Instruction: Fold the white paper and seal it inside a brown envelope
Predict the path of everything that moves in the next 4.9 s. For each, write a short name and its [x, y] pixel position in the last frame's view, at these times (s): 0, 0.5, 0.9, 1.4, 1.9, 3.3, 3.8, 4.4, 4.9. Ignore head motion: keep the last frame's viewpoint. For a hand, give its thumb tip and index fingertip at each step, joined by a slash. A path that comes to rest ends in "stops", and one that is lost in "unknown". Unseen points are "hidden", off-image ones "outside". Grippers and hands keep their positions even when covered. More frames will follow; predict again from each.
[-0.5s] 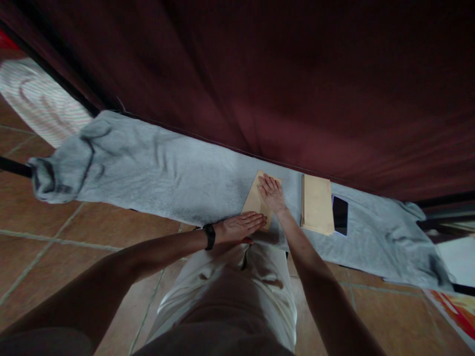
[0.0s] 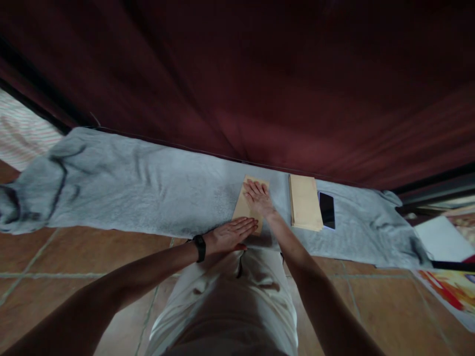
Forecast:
left hand: [248, 249]/[256, 229] [248, 250]/[255, 230] [246, 248]/[252, 231] [238, 242]/[242, 229] [248, 212]/[253, 200] [248, 241]/[257, 228] [248, 239]/[254, 229] [246, 224]/[249, 222] [240, 223]/[247, 211]
right hand: [247, 195]/[245, 185] [245, 211]/[239, 201] [247, 221]/[240, 215] [255, 241]/[252, 227] [260, 243]/[255, 229] [260, 242]/[256, 229] [260, 237]/[256, 232] [261, 231]/[257, 224] [247, 240]/[248, 225]

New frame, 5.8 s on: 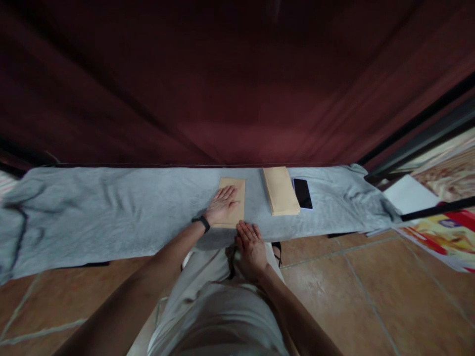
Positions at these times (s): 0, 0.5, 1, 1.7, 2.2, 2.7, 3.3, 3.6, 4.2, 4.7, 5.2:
single brown envelope: [231, 202] [231, 201] [230, 202] [230, 202] [238, 192] [233, 205] stops
left hand: [237, 203]/[239, 190] [235, 223]/[238, 209] [228, 239]/[229, 220] [218, 230]/[218, 216] [234, 222]/[235, 203] [233, 232]/[239, 220] [230, 234]/[236, 223] [233, 219]/[237, 208] [244, 195]/[246, 184] [245, 208]/[248, 196] [246, 225]/[252, 214]
right hand: [239, 239]/[236, 225] [239, 239]/[236, 226] [234, 239]/[233, 226] [235, 240]/[233, 227] [235, 228]/[233, 220] unknown

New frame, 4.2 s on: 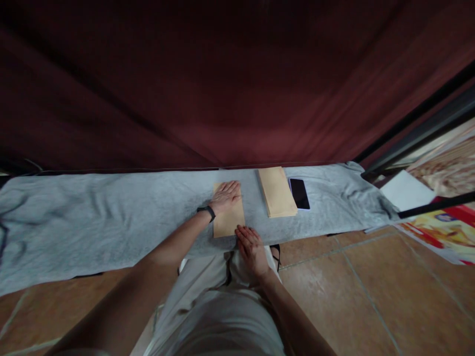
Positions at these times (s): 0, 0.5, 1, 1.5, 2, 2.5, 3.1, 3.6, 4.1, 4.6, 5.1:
left hand: [239, 198]/[241, 186] [241, 211]/[243, 199] [242, 230]/[248, 218] [243, 254]/[245, 229] [240, 257]/[243, 231] [231, 260]/[234, 237] [218, 256]/[224, 235] [217, 255]/[226, 236] [216, 251]/[224, 234] [230, 220]/[231, 208] [230, 199]/[225, 186]
right hand: [241, 244]/[234, 231] [241, 243]/[235, 232] [243, 244]/[236, 235] [246, 246]/[239, 241] [246, 245]/[239, 240] [233, 238]/[226, 229] [220, 207]/[219, 196] [225, 199]/[230, 188] [230, 225]/[234, 211] [232, 240]/[229, 227] [231, 240]/[230, 225]

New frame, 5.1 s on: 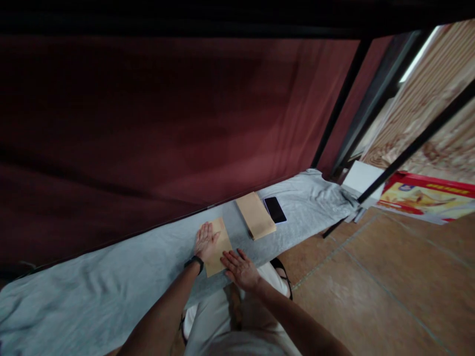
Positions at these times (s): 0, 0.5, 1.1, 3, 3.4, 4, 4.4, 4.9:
single brown envelope: [215, 245] [216, 243] [217, 244] [204, 233] [217, 242] stops
left hand: [217, 235]/[211, 225] [217, 275]/[220, 259] [216, 296]/[214, 275] [202, 250]/[211, 249] [220, 260]/[230, 265] [229, 283]/[230, 263] [224, 285]/[227, 264] [220, 289]/[216, 269]
right hand: [225, 275]/[220, 260] [223, 284]/[218, 270] [235, 280]/[229, 267] [226, 252]/[221, 256] [229, 256]/[231, 264] [239, 260]/[238, 260] [228, 283]/[223, 266] [237, 276]/[232, 263]

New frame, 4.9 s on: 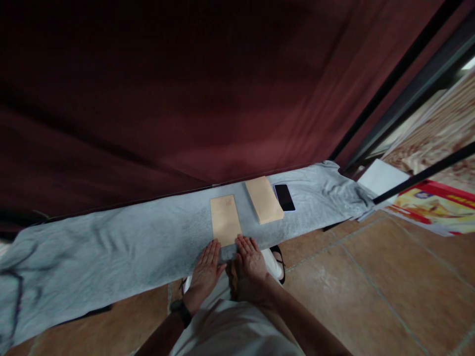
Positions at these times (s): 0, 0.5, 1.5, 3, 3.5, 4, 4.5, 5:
single brown envelope: [226, 221] [225, 220] [226, 218] [225, 219] [227, 221] [226, 229] [227, 230] [227, 227]
left hand: [223, 264]/[220, 246] [232, 261]/[230, 244] [233, 233]/[236, 220] [224, 241]/[221, 243] [230, 246]/[228, 243] [238, 258]/[238, 256] [227, 258]/[223, 257] [230, 247]/[232, 235]
right hand: [239, 255]/[236, 242] [240, 256]/[237, 242] [242, 257]/[236, 242] [239, 256]/[237, 241] [240, 245]/[233, 237] [240, 250]/[241, 254] [245, 247]/[248, 248] [241, 242]/[244, 243]

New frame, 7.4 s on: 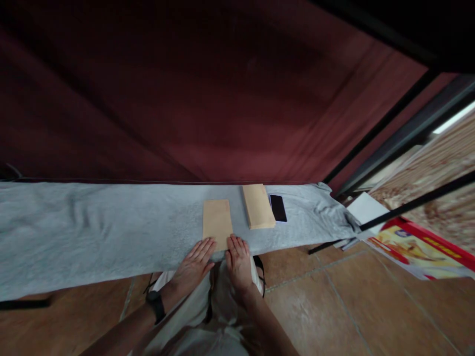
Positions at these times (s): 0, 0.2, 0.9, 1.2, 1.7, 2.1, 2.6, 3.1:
single brown envelope: [217, 224] [218, 224] [218, 223] [219, 223] [222, 198] [216, 220] stops
left hand: [212, 262]/[216, 245] [209, 256]/[216, 246] [218, 251]/[224, 246] [219, 248]/[224, 245] [208, 220]/[208, 222] [216, 240]/[214, 239] [221, 256]/[223, 244] [213, 258]/[220, 240]
right hand: [230, 253]/[228, 239] [229, 253]/[228, 239] [233, 255]/[233, 239] [234, 254]/[233, 239] [236, 244]/[233, 235] [227, 238]/[226, 235] [231, 237]/[230, 229] [216, 253]/[215, 239]

